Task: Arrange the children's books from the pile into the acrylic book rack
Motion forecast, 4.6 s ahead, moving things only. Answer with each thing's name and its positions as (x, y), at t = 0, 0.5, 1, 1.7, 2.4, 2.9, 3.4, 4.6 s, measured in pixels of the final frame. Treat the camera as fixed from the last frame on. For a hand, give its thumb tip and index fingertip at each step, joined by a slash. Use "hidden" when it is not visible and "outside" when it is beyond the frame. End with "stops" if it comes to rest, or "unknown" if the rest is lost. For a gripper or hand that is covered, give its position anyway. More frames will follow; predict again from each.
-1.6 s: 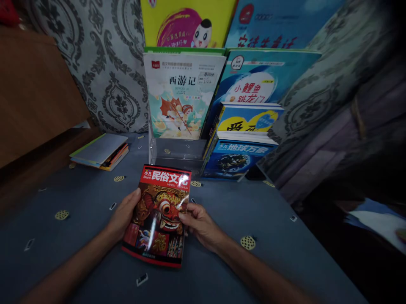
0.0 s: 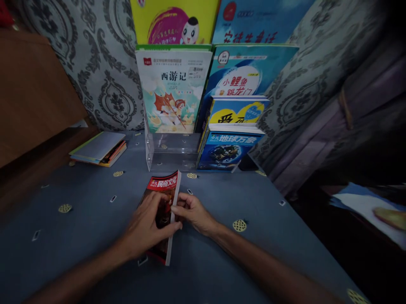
red folk culture book with a mask on the cover: (160, 215) (161, 213) (155, 208) (157, 205) (163, 183) (164, 184) (163, 185) (163, 181)
left hand: (175, 218)/(171, 204) (167, 211)/(169, 206) (146, 181)/(145, 179) (147, 183)/(149, 175) (160, 187)/(161, 173) (160, 195)/(161, 179) (159, 196)/(162, 181) (148, 179)/(152, 169)
right hand: (171, 207)/(169, 205) (172, 203)/(166, 199) (173, 203)/(167, 197) (176, 202)/(168, 195) (179, 187)/(176, 182) (177, 193)/(174, 187) (177, 194)/(175, 189) (179, 190)/(177, 191)

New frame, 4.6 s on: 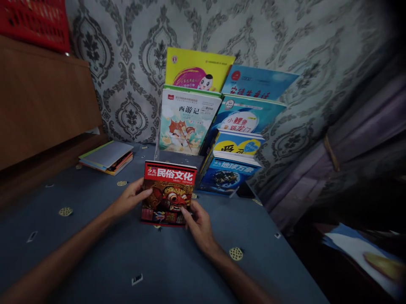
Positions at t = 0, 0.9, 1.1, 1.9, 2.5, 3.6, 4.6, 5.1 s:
red folk culture book with a mask on the cover: (167, 196) (169, 174) (170, 167) (175, 163) (154, 180) (142, 208) (154, 227) (154, 218)
left hand: (156, 192)/(159, 183) (156, 176)/(162, 165) (156, 171)/(163, 159) (162, 161)/(164, 144) (160, 157)/(156, 155) (165, 220)/(167, 207) (126, 297)/(146, 230) (159, 268)/(160, 240)
right hand: (181, 207)/(179, 208) (184, 180)/(181, 181) (187, 171)/(182, 174) (189, 167)/(189, 166) (167, 184)/(163, 179) (167, 203)/(161, 208) (180, 201)/(178, 208) (174, 205)/(170, 195)

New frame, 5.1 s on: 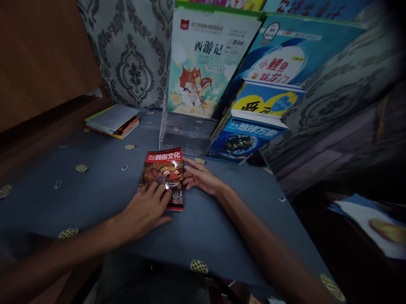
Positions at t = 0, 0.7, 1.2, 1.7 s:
red folk culture book with a mask on the cover: (162, 177) (163, 178) (160, 173) (172, 160)
left hand: (168, 215)/(169, 195) (156, 177)/(153, 160) (143, 141)/(156, 146) (152, 137)/(161, 143)
right hand: (183, 167)/(178, 159) (178, 178)/(177, 170) (180, 177)/(173, 163) (185, 167)/(181, 153)

